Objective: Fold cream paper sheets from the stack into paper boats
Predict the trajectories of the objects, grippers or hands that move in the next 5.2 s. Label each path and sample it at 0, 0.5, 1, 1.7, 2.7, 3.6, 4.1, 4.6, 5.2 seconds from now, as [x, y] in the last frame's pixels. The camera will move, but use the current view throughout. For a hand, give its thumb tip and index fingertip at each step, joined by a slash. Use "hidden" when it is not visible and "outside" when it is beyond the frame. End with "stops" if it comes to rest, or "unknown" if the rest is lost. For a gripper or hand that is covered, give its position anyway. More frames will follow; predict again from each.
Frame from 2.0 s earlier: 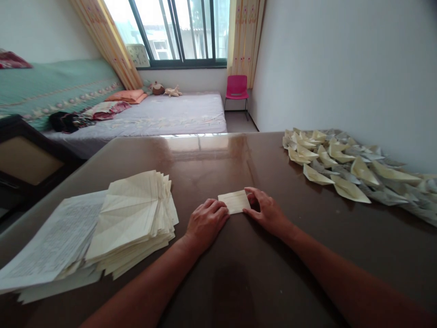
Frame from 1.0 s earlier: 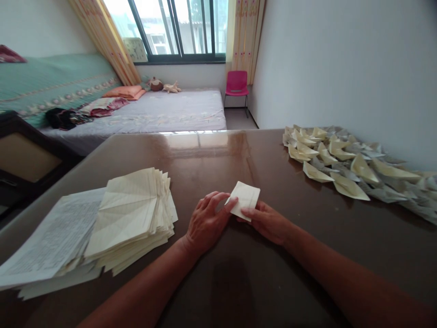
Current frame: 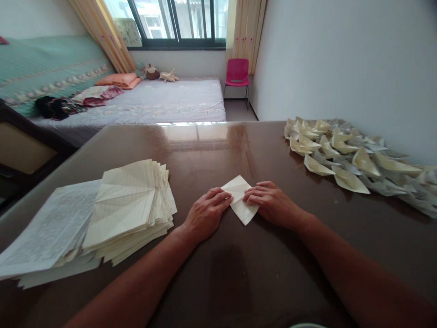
folded cream paper sheet: [240, 199] [238, 193] [238, 191] [238, 191] [238, 189] [239, 190] [235, 192] [235, 203] [237, 200]
left hand: [225, 207]/[235, 201] [228, 212]/[236, 208] [228, 212]/[234, 209] [229, 213]/[238, 207] [232, 214]/[237, 208] [229, 210]/[236, 202] [226, 209]/[232, 203] [238, 226]/[240, 223] [232, 206]/[226, 210]
right hand: [254, 205]/[244, 204] [249, 212]/[248, 214] [247, 200]/[255, 206] [247, 198]/[254, 204] [247, 212]/[241, 208] [254, 200]/[251, 199] [252, 191]/[248, 192] [246, 212]/[240, 206] [249, 208]/[241, 207]

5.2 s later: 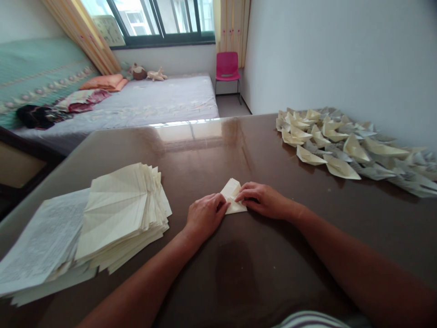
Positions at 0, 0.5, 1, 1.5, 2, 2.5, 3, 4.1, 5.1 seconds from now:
left hand: [228, 203]/[222, 208] [228, 203]/[221, 207] [228, 203]/[222, 203] [225, 222]/[231, 208] [240, 226]/[240, 200] [243, 229]/[242, 201] [243, 224]/[240, 199] [239, 224]/[247, 210] [229, 212]/[235, 193]
right hand: [244, 204]/[236, 203] [243, 207]/[237, 210] [242, 211]/[237, 211] [241, 210]/[237, 212] [242, 211]/[242, 212] [254, 213]/[246, 215] [249, 195]/[237, 193] [244, 186]/[238, 172] [242, 201]/[234, 184]

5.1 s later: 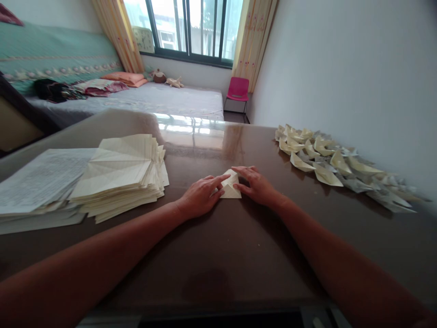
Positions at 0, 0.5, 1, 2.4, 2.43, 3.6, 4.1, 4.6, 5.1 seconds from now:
folded cream paper sheet: [230, 185] [229, 187] [222, 191] [236, 198] stops
left hand: [222, 191]/[231, 176] [222, 194]/[229, 184] [223, 186]/[227, 168] [229, 198]/[234, 198] [229, 198]/[234, 199] [231, 195]/[231, 197] [236, 206]/[240, 197] [236, 208]/[239, 199] [236, 215]/[238, 198]
right hand: [235, 186]/[231, 170] [231, 195]/[231, 188] [237, 193]/[228, 193] [248, 198]/[243, 198] [248, 197]/[244, 199] [247, 196]/[241, 199] [248, 196]/[241, 199] [249, 193]/[232, 186] [247, 202]/[238, 195]

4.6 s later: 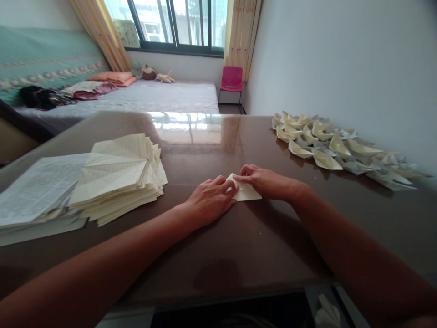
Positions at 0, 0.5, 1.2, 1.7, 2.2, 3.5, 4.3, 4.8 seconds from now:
left hand: [236, 200]/[238, 190] [236, 207]/[238, 190] [231, 200]/[236, 193] [231, 200]/[237, 192] [233, 196]/[236, 191] [230, 199]/[228, 200] [226, 188]/[225, 191] [224, 186]/[225, 180]
right hand: [248, 184]/[231, 179] [247, 193]/[237, 187] [250, 195]/[239, 189] [249, 195]/[239, 190] [259, 202]/[242, 188] [247, 199]/[246, 193] [249, 186]/[245, 188] [245, 183]/[247, 183]

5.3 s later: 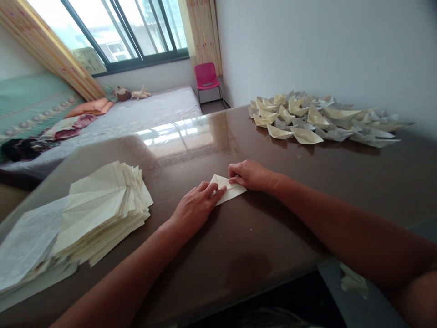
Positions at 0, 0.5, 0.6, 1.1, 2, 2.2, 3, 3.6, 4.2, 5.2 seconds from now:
folded cream paper sheet: [226, 190] [222, 189] [223, 189] [218, 190] [224, 190] [223, 191] [219, 194] [218, 195] [220, 195] [223, 193]
left hand: [215, 201]/[227, 189] [213, 204]/[225, 191] [210, 205]/[221, 192] [208, 206]/[217, 195] [217, 193]/[219, 184] [216, 192]/[216, 173] [216, 193]/[216, 194] [217, 195]/[219, 195] [218, 197]/[220, 195] [217, 196]/[217, 181]
right hand: [231, 180]/[233, 179] [235, 196]/[233, 196] [239, 195]/[238, 197] [232, 198]/[228, 197] [235, 187]/[232, 184] [234, 185]/[230, 184] [225, 190]/[225, 189] [225, 192]/[223, 192] [227, 192]/[226, 190] [234, 193]/[238, 188]

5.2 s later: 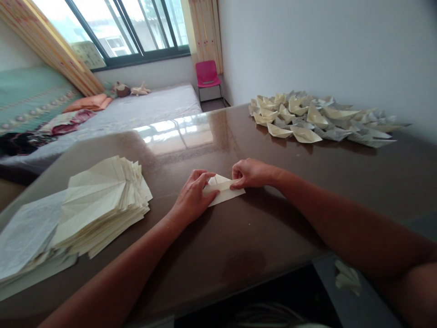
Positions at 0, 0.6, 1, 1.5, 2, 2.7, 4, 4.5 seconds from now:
folded cream paper sheet: [223, 189] [216, 191] [213, 193] [208, 196] [210, 199] [215, 190] [224, 183] [227, 184]
left hand: [216, 192]/[217, 177] [212, 183]/[213, 178] [214, 183]/[213, 184] [210, 179]/[207, 181] [213, 182]/[213, 185] [208, 186]/[207, 178] [212, 183]/[212, 186] [210, 181]/[213, 179]
right hand: [233, 189]/[237, 184] [225, 183]/[226, 182] [220, 181]/[222, 178] [217, 181]/[214, 178] [216, 184]/[221, 186] [225, 181]/[226, 184] [220, 181]/[219, 172] [219, 178]/[219, 173]

